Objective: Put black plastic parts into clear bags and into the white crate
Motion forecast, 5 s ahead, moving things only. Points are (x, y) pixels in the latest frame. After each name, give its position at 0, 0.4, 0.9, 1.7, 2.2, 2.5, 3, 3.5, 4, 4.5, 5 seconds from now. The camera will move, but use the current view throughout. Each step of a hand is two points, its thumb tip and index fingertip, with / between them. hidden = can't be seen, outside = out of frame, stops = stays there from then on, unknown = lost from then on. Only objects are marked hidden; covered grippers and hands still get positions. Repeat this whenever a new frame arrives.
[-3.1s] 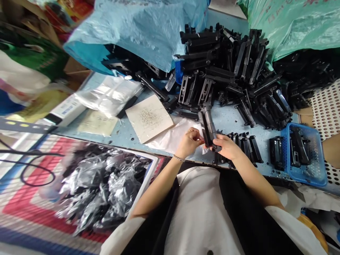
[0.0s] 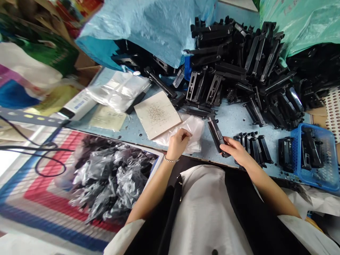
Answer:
black plastic part: (217, 135) (197, 146) (207, 135) (122, 175) hidden hidden hidden hidden hidden hidden hidden
clear plastic bag: (189, 135) (185, 133) (207, 127) (128, 173) hidden hidden hidden hidden hidden hidden hidden
black plastic part: (240, 145) (240, 145) (240, 145) (240, 145) (225, 144) (221, 138) (207, 144) (211, 144) (189, 158) hidden hidden
clear plastic bag: hidden hidden hidden hidden hidden (190, 132) (190, 133) (196, 130) (185, 144) hidden hidden
black plastic part: (252, 149) (252, 149) (252, 149) (252, 149) (252, 149) (252, 149) (252, 149) (252, 149) (252, 149) (249, 148) (225, 144)
left hand: (189, 136)/(190, 135) (183, 138)/(189, 128) (203, 157)/(208, 141) (123, 172)/(124, 170) (177, 150)/(177, 150) (196, 133)/(195, 138) (184, 133)/(192, 129) (193, 149)/(202, 140) (182, 173)/(188, 162) (156, 149)/(154, 151) (194, 135)/(192, 137)
right hand: (217, 146)/(215, 143) (204, 147)/(199, 152) (204, 150)/(204, 141) (220, 155)/(206, 155) (236, 137)/(229, 136) (233, 142)/(229, 134) (212, 148)/(207, 152) (213, 143)/(206, 153) (204, 181)/(196, 167) (243, 159)/(253, 148) (233, 157)/(225, 160)

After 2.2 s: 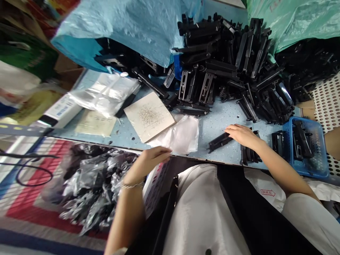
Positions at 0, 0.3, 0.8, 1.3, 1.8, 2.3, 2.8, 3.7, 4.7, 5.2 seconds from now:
black plastic part: (220, 142) (216, 137) (202, 144) (205, 143) (183, 158) hidden hidden hidden hidden hidden
clear plastic bag: hidden (185, 133) (185, 134) (190, 130) (179, 145) hidden hidden hidden hidden hidden
black plastic part: (246, 151) (246, 151) (246, 151) (246, 151) (246, 151) (244, 144) (220, 142) (192, 144) hidden hidden
black plastic part: (257, 147) (257, 147) (257, 147) (257, 147) (257, 147) (257, 147) (257, 147) (257, 147) (230, 139) (209, 137)
left hand: (172, 152)/(173, 152) (191, 133)/(191, 138) (179, 133)/(187, 129) (189, 149)/(197, 140) (178, 174)/(184, 163) (150, 152)/(149, 155) (189, 135)/(187, 138) (200, 166)/(208, 154) (192, 134)/(193, 137) (182, 135)/(190, 125)
right hand: (231, 134)/(224, 134) (228, 140)/(224, 132) (207, 147)/(203, 152) (208, 142)/(202, 152) (201, 180)/(193, 167) (239, 155)/(248, 144) (229, 154)/(221, 157) (200, 169)/(196, 152) (232, 151)/(227, 147) (216, 144)/(206, 148)

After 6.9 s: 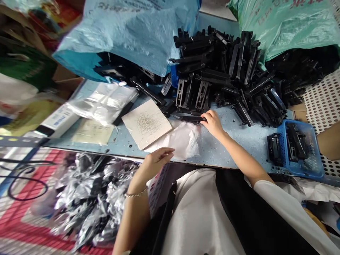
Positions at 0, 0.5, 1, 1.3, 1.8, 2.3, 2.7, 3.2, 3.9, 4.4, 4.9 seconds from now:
black plastic part: (190, 118) (295, 129) (299, 142) stops
black plastic part: (202, 95) (202, 95) (199, 94) (211, 116) (220, 138) (219, 133) (223, 145) (253, 149) stops
black plastic part: (243, 113) (243, 113) (243, 113) (243, 113) (243, 113) (243, 113) (233, 117) (234, 133) (234, 134) (215, 138) (247, 145)
black plastic part: hidden hidden hidden hidden (254, 111) (254, 111) (254, 111) (254, 111) (254, 111) (242, 112) (225, 123)
left hand: (173, 155)/(173, 152) (199, 139)/(200, 136) (203, 92)/(198, 82) (212, 109)/(207, 105) (223, 130)/(215, 126) (223, 135)/(210, 126) (223, 135)/(218, 128) (233, 133)/(227, 138) (224, 125)/(226, 137) (210, 132)/(210, 129) (230, 125)/(227, 126)
right hand: (202, 122)/(200, 119) (290, 143)/(297, 137) (303, 147)/(302, 146) (261, 132)/(257, 127) (228, 124)/(226, 134) (221, 154)/(223, 160) (234, 123)/(233, 130) (232, 124)/(231, 127) (219, 157)/(221, 153) (243, 120)/(244, 118) (238, 130)/(232, 133)

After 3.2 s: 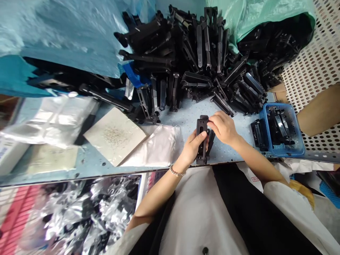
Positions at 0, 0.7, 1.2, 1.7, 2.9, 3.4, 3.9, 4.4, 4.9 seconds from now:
black plastic part: (202, 135) (201, 136) (192, 138) (215, 148) stops
black plastic part: (223, 103) (223, 103) (221, 103) (196, 123) (185, 141) (204, 144) stops
black plastic part: hidden hidden (242, 102) (242, 102) (242, 100) (213, 129) (197, 133) (176, 133) (194, 142)
black plastic part: hidden hidden hidden hidden hidden hidden (234, 77) (234, 77) (246, 93)
left hand: (207, 131)/(206, 136) (198, 124)/(204, 136) (189, 131)/(190, 128) (202, 123)/(203, 123) (183, 132)/(179, 123) (209, 133)/(210, 122) (200, 126)/(200, 129) (177, 131)/(169, 124) (194, 134)/(193, 126)
right hand: (207, 121)/(208, 123) (196, 160)/(200, 154) (223, 112)/(224, 109) (214, 126)/(211, 129) (227, 109)/(228, 106) (219, 120)/(214, 124) (208, 127)/(210, 128) (202, 130)/(202, 131) (252, 88)/(240, 83)

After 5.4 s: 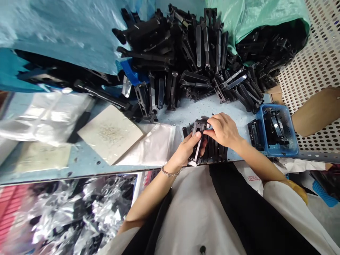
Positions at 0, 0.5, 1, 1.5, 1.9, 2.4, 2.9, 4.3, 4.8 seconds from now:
black plastic part: (198, 140) (189, 135) (192, 137) (286, 128) (278, 126) stops
black plastic part: (195, 78) (195, 78) (195, 78) (201, 77) (211, 74) (201, 135) (194, 135) (198, 139) (180, 136)
left hand: (200, 132)/(205, 137) (189, 123)/(197, 130) (186, 124)/(202, 131) (205, 90)/(206, 76) (210, 87)/(205, 78) (201, 134)/(202, 119) unknown
right hand: (205, 133)/(206, 124) (192, 159)/(198, 150) (188, 165)/(193, 147) (285, 129)/(289, 124) (280, 125)/(278, 122) (206, 126)/(215, 125) (192, 159)/(200, 155) (197, 153)/(195, 146) (187, 145)/(185, 146)

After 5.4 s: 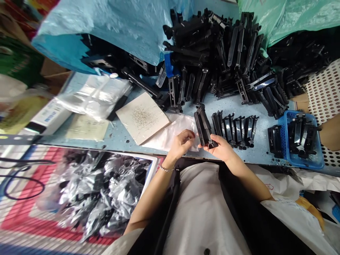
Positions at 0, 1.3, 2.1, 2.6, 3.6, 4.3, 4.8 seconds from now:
black plastic part: (229, 130) (229, 130) (229, 130) (229, 130) (229, 130) (221, 134) (198, 125)
black plastic part: (218, 125) (218, 125) (214, 125) (196, 125) (203, 145) hidden hidden
black plastic part: (205, 127) (192, 146) hidden hidden hidden hidden hidden
clear plastic bag: hidden hidden (184, 128) (184, 132) (199, 135) hidden hidden
left hand: (196, 139)/(194, 140) (200, 166)/(205, 151) (191, 136)/(191, 135) (194, 135)/(191, 137) (209, 164)/(217, 150) (178, 142)/(178, 140) (193, 136)/(190, 137)
right hand: (210, 135)/(204, 137) (200, 171)/(194, 152) (225, 118)/(219, 115) (201, 135)/(201, 136) (207, 153)/(206, 154) (230, 124)/(223, 125) (202, 137)/(201, 139)

